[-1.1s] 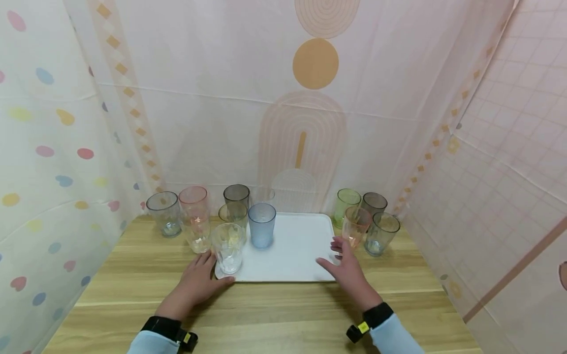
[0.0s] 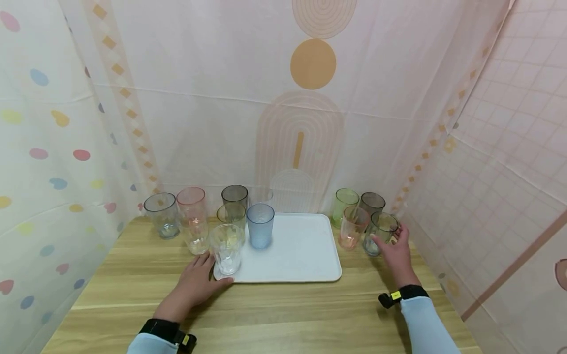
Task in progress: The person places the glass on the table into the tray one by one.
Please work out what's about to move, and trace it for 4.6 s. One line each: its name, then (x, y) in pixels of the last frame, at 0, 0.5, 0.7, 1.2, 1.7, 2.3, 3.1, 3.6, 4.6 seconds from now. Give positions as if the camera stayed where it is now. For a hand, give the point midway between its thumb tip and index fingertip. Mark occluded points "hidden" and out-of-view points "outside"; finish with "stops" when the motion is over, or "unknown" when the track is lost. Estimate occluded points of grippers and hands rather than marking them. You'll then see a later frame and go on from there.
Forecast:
clear blue glass with dark rim: (380, 234) (380, 233) (382, 235) (377, 247) (342, 251) (289, 247) (264, 243) (260, 250) (258, 250)
right hand: (372, 226) (368, 225) (370, 226) (364, 238) (330, 243) (277, 240) (251, 237) (247, 242) (245, 243)

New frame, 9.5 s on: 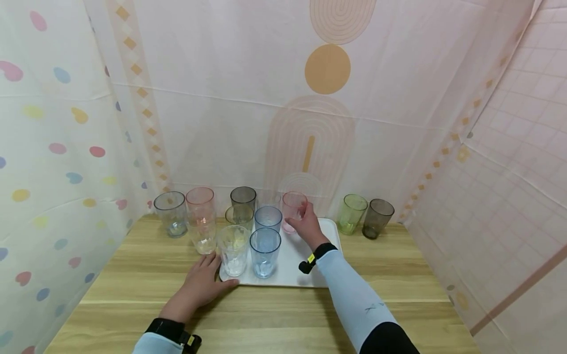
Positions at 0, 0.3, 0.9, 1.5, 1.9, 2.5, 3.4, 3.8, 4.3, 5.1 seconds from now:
smoky gray glass: (377, 218) (377, 218) (377, 218) (377, 218) (377, 218) (377, 218) (375, 228) (354, 233) (319, 233) (300, 228)
right hand: (281, 209) (281, 209) (292, 212) (352, 232) (368, 219) (364, 216) (360, 226) (339, 231) (305, 232) (286, 227)

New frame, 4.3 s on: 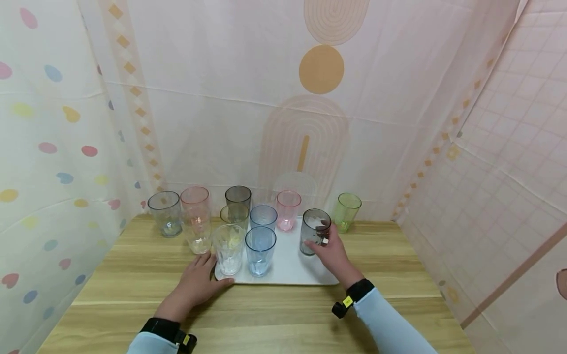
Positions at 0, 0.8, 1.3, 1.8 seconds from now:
smoky gray glass: (314, 231) (295, 226) (291, 229) (290, 230)
right hand: (300, 230) (281, 225) (278, 229) (276, 230)

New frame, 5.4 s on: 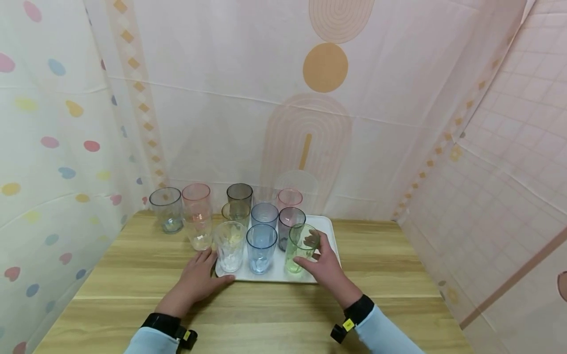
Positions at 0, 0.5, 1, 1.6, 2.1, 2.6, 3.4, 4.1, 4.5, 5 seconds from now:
clear colorless glass: (199, 231) (199, 231) (199, 231) (199, 231) (199, 231) (199, 231) (199, 231) (196, 232) (186, 241) (197, 263)
right hand: (289, 242) (281, 243) (280, 245) (279, 245) (295, 254) (315, 268) (320, 274) stops

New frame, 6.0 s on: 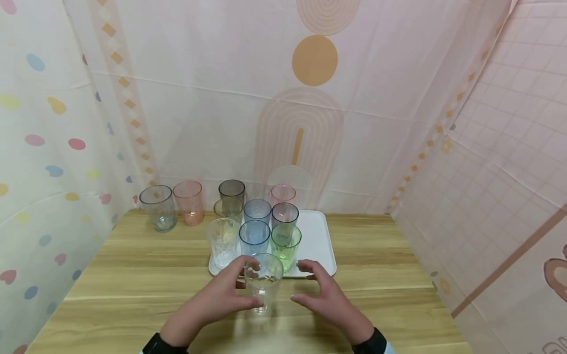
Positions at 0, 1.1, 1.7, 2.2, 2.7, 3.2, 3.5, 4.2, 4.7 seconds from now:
clear colorless glass: (263, 283) (277, 285) (288, 282) (317, 262) (319, 225) (312, 210) (310, 207) stops
left hand: (249, 281) (263, 284) (241, 282) (198, 278) (195, 276) stops
right hand: (282, 276) (268, 281) (279, 276) (308, 257) (309, 222) (303, 205) stops

